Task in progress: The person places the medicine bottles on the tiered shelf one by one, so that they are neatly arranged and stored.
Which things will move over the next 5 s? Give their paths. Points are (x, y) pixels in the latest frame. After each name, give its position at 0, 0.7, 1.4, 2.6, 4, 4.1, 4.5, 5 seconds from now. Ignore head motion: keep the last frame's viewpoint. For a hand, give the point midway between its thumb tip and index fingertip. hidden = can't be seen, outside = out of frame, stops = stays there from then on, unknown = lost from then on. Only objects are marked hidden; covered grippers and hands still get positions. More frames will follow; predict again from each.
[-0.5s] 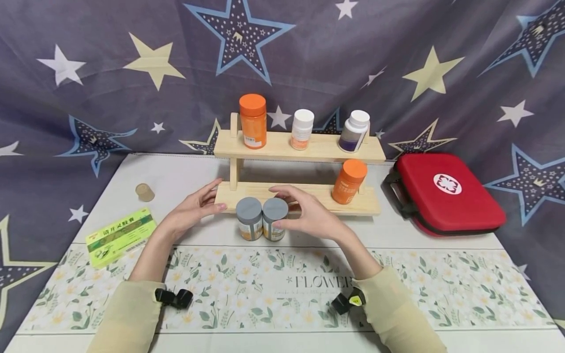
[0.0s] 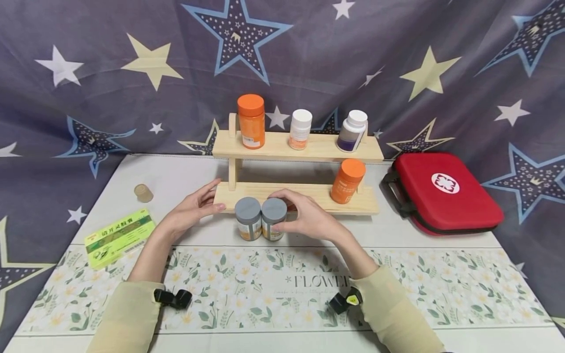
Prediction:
gray-capped medicine bottle: (274, 219) (278, 217) (293, 194) (300, 183) stops
right hand: (264, 214) (269, 211) (285, 183) (294, 171) (294, 170) (294, 170) (294, 167) (277, 169)

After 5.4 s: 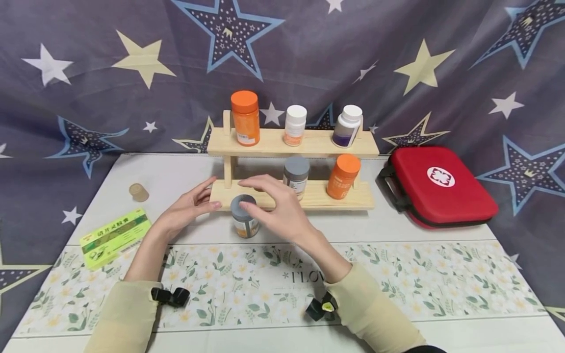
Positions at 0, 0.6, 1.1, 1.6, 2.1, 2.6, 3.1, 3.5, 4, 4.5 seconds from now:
gray-capped medicine bottle: (245, 216) (245, 215) (245, 216) (245, 216) (241, 209) (242, 188) (244, 179) stops
right hand: (235, 194) (232, 205) (234, 206) (235, 208) (231, 201) (233, 177) (233, 166) stops

